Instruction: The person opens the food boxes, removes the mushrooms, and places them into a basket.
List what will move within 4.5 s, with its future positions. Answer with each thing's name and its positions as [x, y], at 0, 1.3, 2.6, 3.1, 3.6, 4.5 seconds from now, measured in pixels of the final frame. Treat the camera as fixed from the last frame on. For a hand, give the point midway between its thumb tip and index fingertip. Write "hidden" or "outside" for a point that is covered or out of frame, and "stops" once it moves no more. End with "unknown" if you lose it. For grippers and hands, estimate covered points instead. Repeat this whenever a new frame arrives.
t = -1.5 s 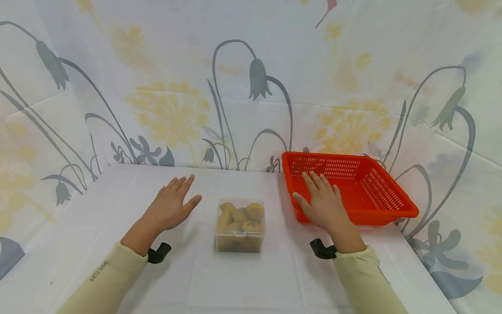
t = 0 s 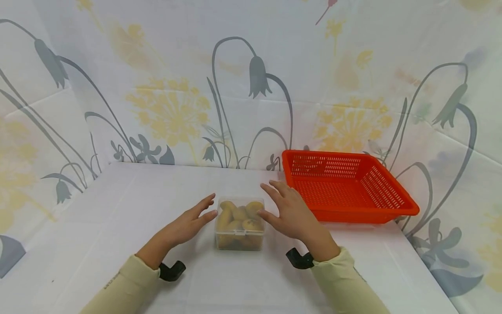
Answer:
left hand: [219, 202] [226, 217] [234, 215] [235, 216] [237, 218] unknown
right hand: [262, 198] [239, 222] [240, 225] [242, 224] [252, 209] [269, 191]

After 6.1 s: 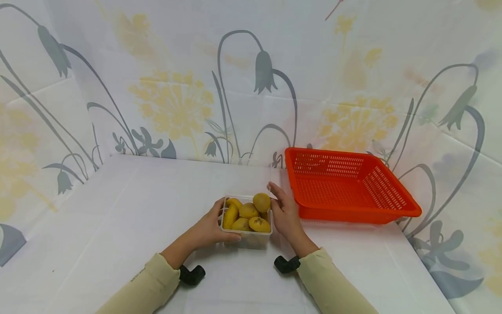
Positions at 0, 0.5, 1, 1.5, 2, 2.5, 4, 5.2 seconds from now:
yellow mushroom: [262, 203] [262, 203] [262, 203] [262, 203] [262, 203] [259, 203] [260, 203] [275, 189]
right hand: [272, 189] [271, 192] [270, 191] [271, 192] [265, 194] [258, 199] [259, 199] [278, 182]

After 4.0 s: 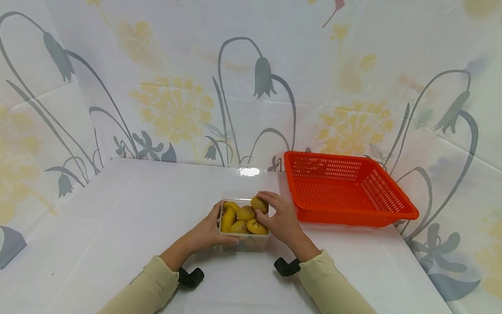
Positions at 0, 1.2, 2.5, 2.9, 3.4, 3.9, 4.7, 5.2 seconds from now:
yellow mushroom: [260, 206] [274, 191] [300, 179] [308, 177] [314, 177] [312, 180] [311, 188] [310, 190]
right hand: [259, 202] [277, 184] [307, 171] [316, 168] [322, 167] [318, 170] [312, 179] [310, 184]

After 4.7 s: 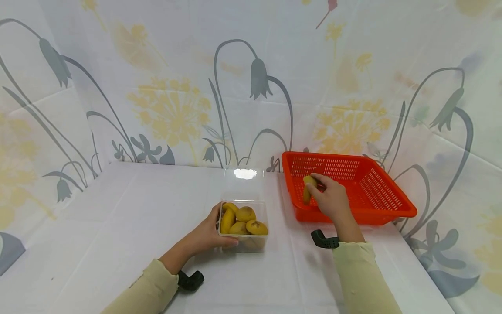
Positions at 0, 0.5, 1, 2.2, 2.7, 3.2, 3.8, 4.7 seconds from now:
yellow mushroom: [309, 188] [308, 190] [307, 190] hidden [304, 197] stops
right hand: [310, 179] [308, 184] [308, 185] [306, 184] [301, 184] [292, 186] [281, 193] [265, 207]

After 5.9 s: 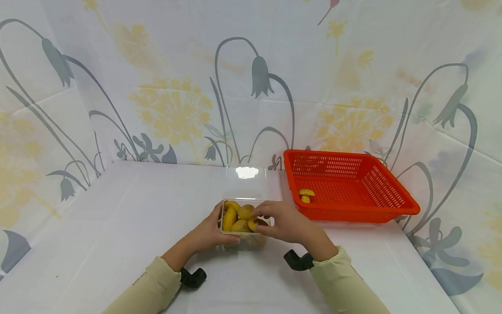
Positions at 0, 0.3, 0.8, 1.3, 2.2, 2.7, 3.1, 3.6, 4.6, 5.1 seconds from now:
yellow mushroom: [257, 225] [258, 226] [258, 225] [258, 225] [259, 221] [261, 216] [265, 212] [272, 202] [294, 186] [303, 182]
right hand: [254, 224] [254, 226] [253, 227] [254, 226] [256, 217] [261, 208] [265, 203] [275, 195] [301, 178] [313, 173]

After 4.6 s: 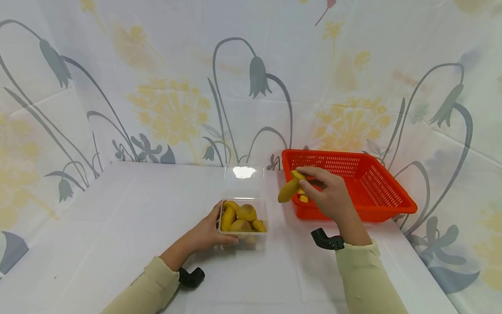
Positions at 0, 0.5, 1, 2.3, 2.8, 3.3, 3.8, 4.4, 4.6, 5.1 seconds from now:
yellow mushroom: [292, 186] [301, 182] [311, 180] [315, 186] [313, 190] [314, 192] [318, 195] [319, 198] stops
right hand: [299, 177] [310, 172] [321, 169] [320, 176] [317, 180] [318, 184] [319, 188] [319, 190] [319, 189] [316, 187]

